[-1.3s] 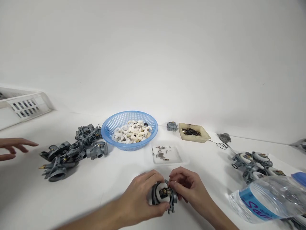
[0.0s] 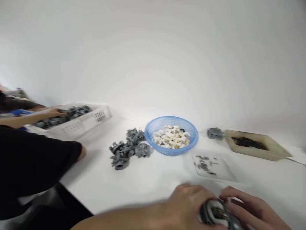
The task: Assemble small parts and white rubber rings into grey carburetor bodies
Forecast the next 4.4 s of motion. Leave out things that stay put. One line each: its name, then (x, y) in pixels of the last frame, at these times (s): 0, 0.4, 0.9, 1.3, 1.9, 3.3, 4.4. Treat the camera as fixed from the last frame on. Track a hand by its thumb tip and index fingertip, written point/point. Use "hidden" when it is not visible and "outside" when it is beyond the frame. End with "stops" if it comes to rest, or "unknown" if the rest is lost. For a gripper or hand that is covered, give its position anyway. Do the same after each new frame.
grey carburetor body with white ring: (218, 215) (213, 211) stops
left hand: outside/(216, 200) (211, 219)/(215, 202) (215, 222)/(215, 203) (214, 219)/(216, 203) (216, 221)/(215, 202) (213, 224)/(217, 201) (213, 229)/(221, 202)
right hand: (220, 201)/(215, 201) (224, 203)/(217, 198) (229, 224)/(223, 202) (228, 220)/(222, 202) (227, 221)/(222, 201) (230, 228)/(225, 210) (234, 218)/(227, 198)

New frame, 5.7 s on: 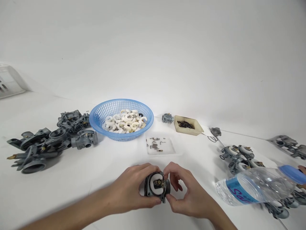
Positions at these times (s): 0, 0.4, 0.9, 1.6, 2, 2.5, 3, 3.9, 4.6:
right hand: (174, 195)/(165, 180) (171, 189)/(165, 178) (174, 196)/(164, 178) (174, 201)/(164, 179) (170, 187)/(165, 170) (174, 200)/(165, 170) (174, 199)/(163, 170) (172, 199)/(163, 170) (172, 195)/(163, 167)

